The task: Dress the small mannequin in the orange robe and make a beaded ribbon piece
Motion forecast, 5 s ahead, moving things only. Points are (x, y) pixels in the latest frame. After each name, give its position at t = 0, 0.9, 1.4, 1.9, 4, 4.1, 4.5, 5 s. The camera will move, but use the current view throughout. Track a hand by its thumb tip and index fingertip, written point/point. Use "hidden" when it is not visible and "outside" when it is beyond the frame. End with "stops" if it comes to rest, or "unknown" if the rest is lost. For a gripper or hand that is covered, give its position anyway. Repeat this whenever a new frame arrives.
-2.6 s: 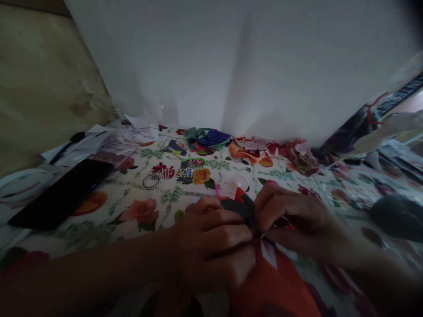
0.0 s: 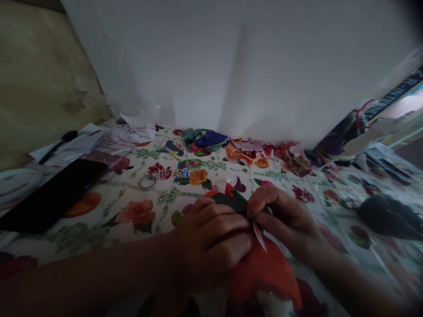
small mannequin in orange robe: (255, 257) (253, 257) (253, 258) (255, 256) (260, 194) (258, 194) (254, 199) (250, 202)
left hand: (243, 253)/(251, 246) (242, 239)/(249, 252) (237, 238)/(249, 249) (239, 242)/(251, 252) (253, 169)/(250, 162) (252, 169)/(250, 162) (251, 179)/(242, 159) (248, 174)/(244, 163)
right hand: (257, 218)/(256, 220) (248, 220)/(250, 222) (243, 222)/(247, 220) (242, 225)/(240, 209) unknown

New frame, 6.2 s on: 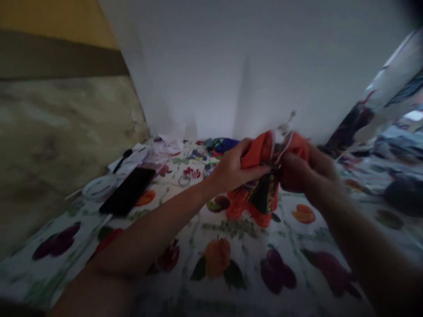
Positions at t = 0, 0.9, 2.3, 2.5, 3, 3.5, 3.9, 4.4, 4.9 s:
small mannequin in orange robe: (268, 172) (256, 174) (247, 176) (249, 176) (246, 177) (243, 180) stops
left hand: (271, 168)/(265, 150) (257, 161)/(255, 142) (271, 162)/(263, 150) (264, 157)/(255, 128) (255, 146)/(255, 126) (260, 152)/(258, 134) (258, 147)/(249, 138) (257, 140)/(250, 137) (252, 141)/(251, 128)

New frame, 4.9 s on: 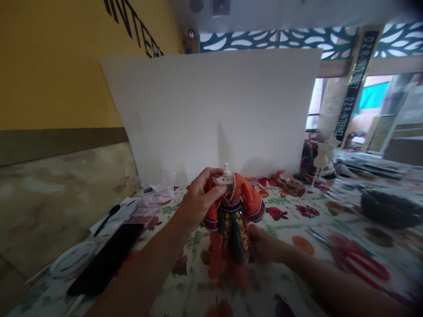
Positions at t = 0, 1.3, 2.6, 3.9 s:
left hand: (228, 185)/(227, 175) (223, 181)/(222, 187) (229, 185)/(229, 178) (245, 199)/(243, 194)
right hand: (234, 251)/(233, 259) (241, 247)/(240, 251) (245, 251)/(240, 249) (246, 249)/(244, 252)

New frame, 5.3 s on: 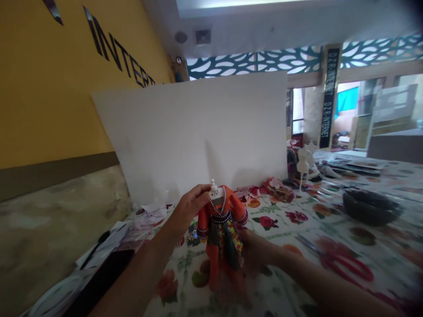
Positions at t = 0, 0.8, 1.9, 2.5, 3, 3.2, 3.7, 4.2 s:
small mannequin in orange robe: (222, 231) (223, 230) (221, 226) (222, 227) (224, 227) (227, 227) (232, 226) (234, 229)
left hand: (210, 193)/(215, 188) (214, 188)/(225, 191) (220, 193)/(221, 186) (220, 189)/(222, 180) (216, 189)/(215, 184) (219, 211)/(216, 195) (228, 213)/(221, 197) (229, 199)/(226, 186)

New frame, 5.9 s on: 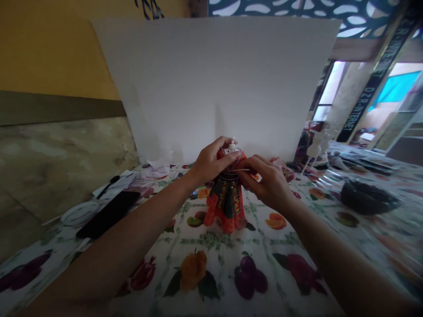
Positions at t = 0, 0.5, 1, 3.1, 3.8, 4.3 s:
small mannequin in orange robe: (227, 188) (227, 187) (228, 187) (227, 186) (230, 185) (235, 227)
left hand: (239, 153)/(237, 144) (237, 151)/(236, 145) (235, 148)/(237, 144) (231, 176)/(224, 160) (234, 177)/(230, 163) (226, 234)/(235, 216)
right hand: (240, 172)/(239, 174) (242, 172)/(241, 173) (241, 175)/(238, 176) (252, 165)/(245, 165) (236, 174)/(235, 162) (268, 216)/(263, 217)

